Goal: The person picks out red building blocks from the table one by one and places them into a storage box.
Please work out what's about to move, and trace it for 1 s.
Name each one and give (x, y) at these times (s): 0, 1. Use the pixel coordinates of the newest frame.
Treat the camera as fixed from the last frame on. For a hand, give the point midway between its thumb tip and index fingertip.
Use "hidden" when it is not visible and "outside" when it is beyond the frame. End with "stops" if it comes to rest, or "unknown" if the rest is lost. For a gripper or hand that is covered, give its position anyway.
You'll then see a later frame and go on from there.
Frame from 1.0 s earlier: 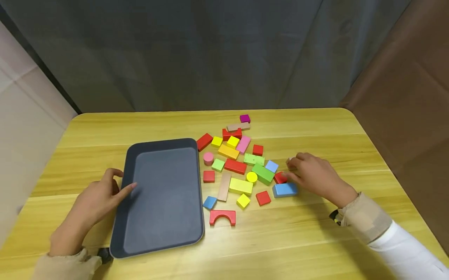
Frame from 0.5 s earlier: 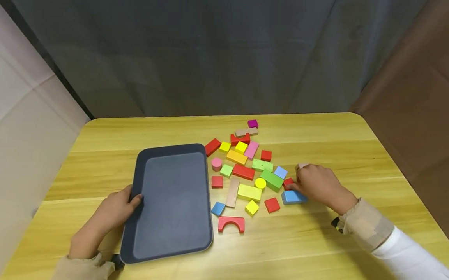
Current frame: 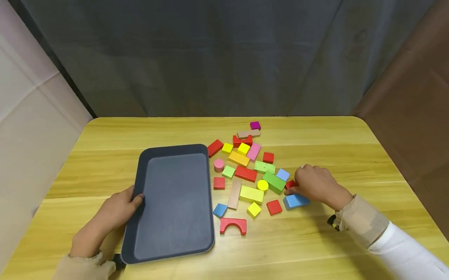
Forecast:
small red square block: (290, 185) (277, 156)
right hand: (284, 192) (267, 164)

